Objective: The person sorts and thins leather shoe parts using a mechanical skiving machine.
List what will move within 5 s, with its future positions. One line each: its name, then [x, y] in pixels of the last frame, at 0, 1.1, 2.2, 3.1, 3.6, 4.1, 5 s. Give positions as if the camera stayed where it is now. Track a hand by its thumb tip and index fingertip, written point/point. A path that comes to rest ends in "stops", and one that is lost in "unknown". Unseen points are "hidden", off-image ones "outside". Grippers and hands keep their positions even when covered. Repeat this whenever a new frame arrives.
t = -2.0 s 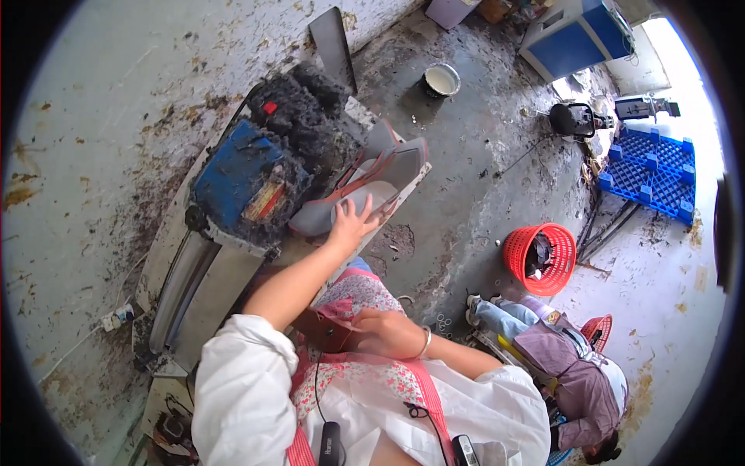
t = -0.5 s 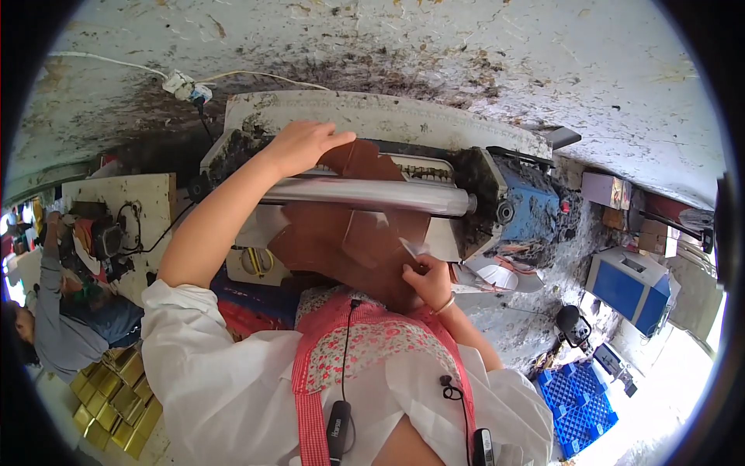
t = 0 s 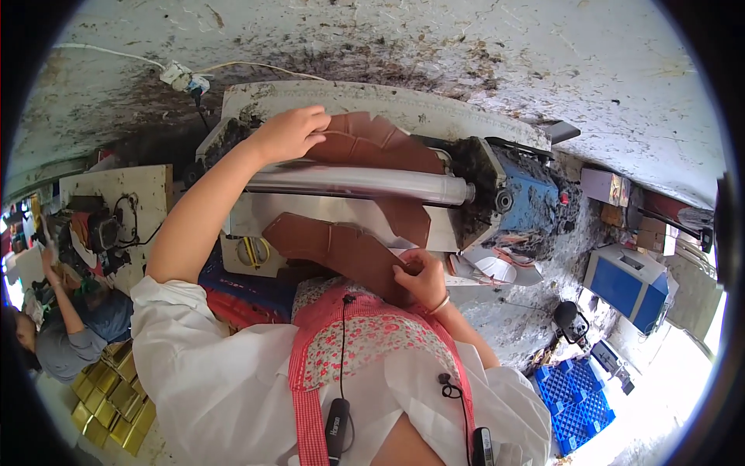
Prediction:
stack of brown leather shoe parts: [340, 250] [337, 261] [354, 226] [335, 230] hidden hidden hidden
bunch of curved brown leather pieces: [367, 142] [359, 121] [358, 110] [356, 113] [367, 121] [366, 98] [366, 119]
left hand: [321, 142]/[316, 133] [321, 110]/[313, 100] [322, 152]/[317, 157] [323, 144]/[325, 137] [307, 152]/[309, 144] [297, 101]/[303, 88] [333, 142]/[322, 131]
right hand: [396, 267]/[404, 255] [380, 278]/[385, 257] [404, 256]/[403, 244] [362, 254]/[371, 253] [399, 110]/[411, 106] [420, 85]/[431, 89] [340, 275]/[342, 266]

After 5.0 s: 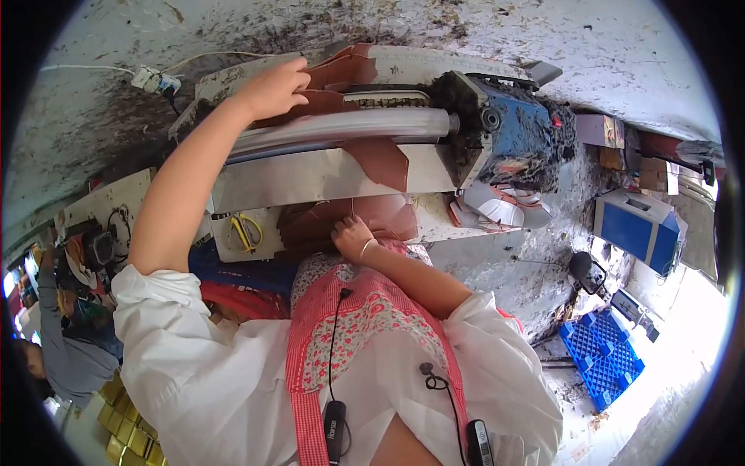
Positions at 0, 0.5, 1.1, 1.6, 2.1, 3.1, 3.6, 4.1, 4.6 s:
bunch of curved brown leather pieces: [335, 75] [415, 77] [548, 212] [511, 203] [511, 203] hidden hidden hidden hidden
stack of brown leather shoe parts: [343, 221] [343, 221] [343, 219] [342, 217] [333, 240] [328, 214] [337, 226] [347, 234] [334, 216]
bunch of curved brown leather pieces: hidden hidden hidden hidden hidden hidden hidden [332, 98] [330, 81]
left hand: [304, 100]/[291, 90] [391, 61]/[397, 51] [518, 228]/[526, 224] [374, 234]/[376, 225] [315, 252]/[318, 209] [266, 192]/[253, 169] [296, 119]/[288, 119] [287, 99]/[282, 88] [267, 90]/[265, 78]
right hand: [339, 245]/[339, 235] [338, 222]/[339, 202] [325, 221]/[325, 198] [349, 218]/[359, 190] [359, 249]/[353, 226] [400, 227]/[401, 217] [395, 222]/[399, 206] [379, 244]/[362, 214] [393, 222]/[390, 201]

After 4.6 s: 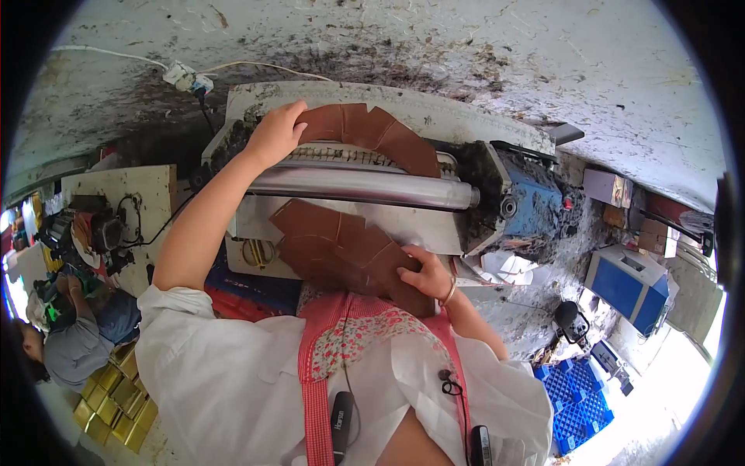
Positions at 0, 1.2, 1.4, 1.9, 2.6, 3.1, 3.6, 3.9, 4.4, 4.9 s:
stack of brown leather shoe parts: [349, 259] [352, 265] [352, 264] [351, 260] [359, 270] [368, 276] [344, 253] [344, 238] [347, 239] [341, 243]
bunch of curved brown leather pieces: [367, 128] [377, 135] [377, 135] [377, 135] [380, 133] [380, 132] [380, 102] [336, 82] [345, 96] [346, 89]
left hand: [304, 124]/[304, 111] [312, 153]/[315, 146] [316, 150]/[314, 140] [312, 143]/[315, 130] [303, 148]/[320, 143] [329, 145]/[315, 140] [330, 73]/[331, 64] [312, 99]/[314, 95] [338, 154]/[333, 145] [325, 143]/[329, 139]
right hand: [401, 272]/[401, 252] [398, 269]/[405, 245] [399, 267]/[402, 251] [397, 262]/[401, 247] [400, 247]/[408, 238] [378, 291]/[393, 257] [388, 263]/[390, 244] [399, 259]/[406, 250] [395, 268]/[405, 254] [395, 266]/[401, 259]

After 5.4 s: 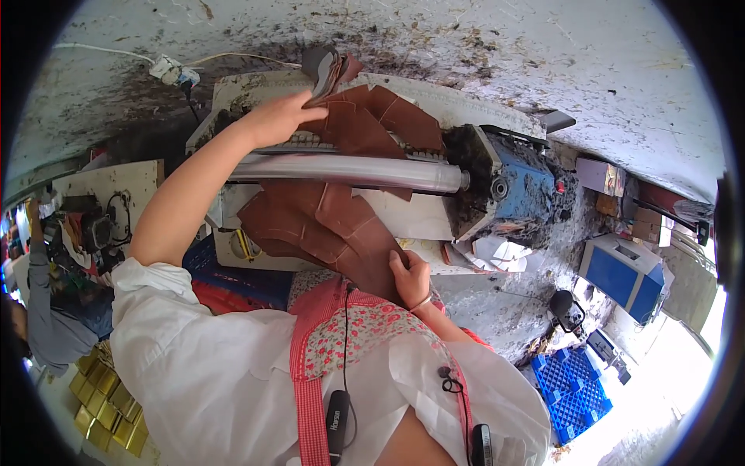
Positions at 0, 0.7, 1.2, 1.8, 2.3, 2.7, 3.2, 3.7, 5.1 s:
pile of grey-backed leather shoe parts: [489, 255] [489, 255] [489, 255] [489, 255] [489, 255] [489, 255] [489, 255] [489, 255] [494, 240]
stack of brown leather shoe parts: [326, 233] [329, 232] [331, 234] [326, 233] [324, 236] [329, 242] [344, 208] hidden hidden
bunch of curved brown leather pieces: [340, 84] [351, 106] [349, 96] [353, 104] [354, 102] [358, 103] [349, 102] [343, 107] hidden
left hand: [302, 125]/[305, 122] [295, 133]/[300, 131] [295, 122]/[298, 122] [297, 112]/[301, 106] [300, 120]/[304, 106] [288, 134]/[298, 131] [289, 122]/[299, 108] [287, 102]/[285, 87] [452, 262]/[470, 260]
right hand: [387, 259]/[394, 258] [389, 270]/[394, 266] [396, 265]/[398, 268] [388, 262]/[392, 253] [385, 264]/[390, 252] [384, 255]/[395, 240] [380, 239]/[390, 229] [429, 270]/[432, 270] [474, 263]/[465, 257]

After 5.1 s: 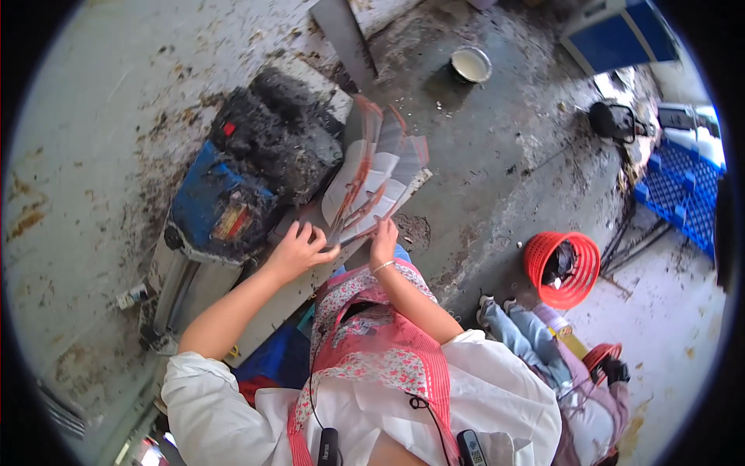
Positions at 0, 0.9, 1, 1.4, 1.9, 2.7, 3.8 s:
pile of grey-backed leather shoe parts: [367, 181] [394, 183] [403, 192] [274, 337] [344, 462] [344, 415] [340, 409]
left hand: [319, 256]/[332, 239] [394, 221]/[366, 194] [399, 249]/[370, 221] [342, 425]/[320, 419] outside [353, 427]/[342, 428] [370, 408]/[376, 392]
right hand: [385, 217]/[376, 218] [424, 173]/[400, 170] [407, 171]/[387, 169] [308, 315]/[304, 310] [342, 465]/[343, 464] [356, 416]/[355, 413] [370, 409]/[369, 394]

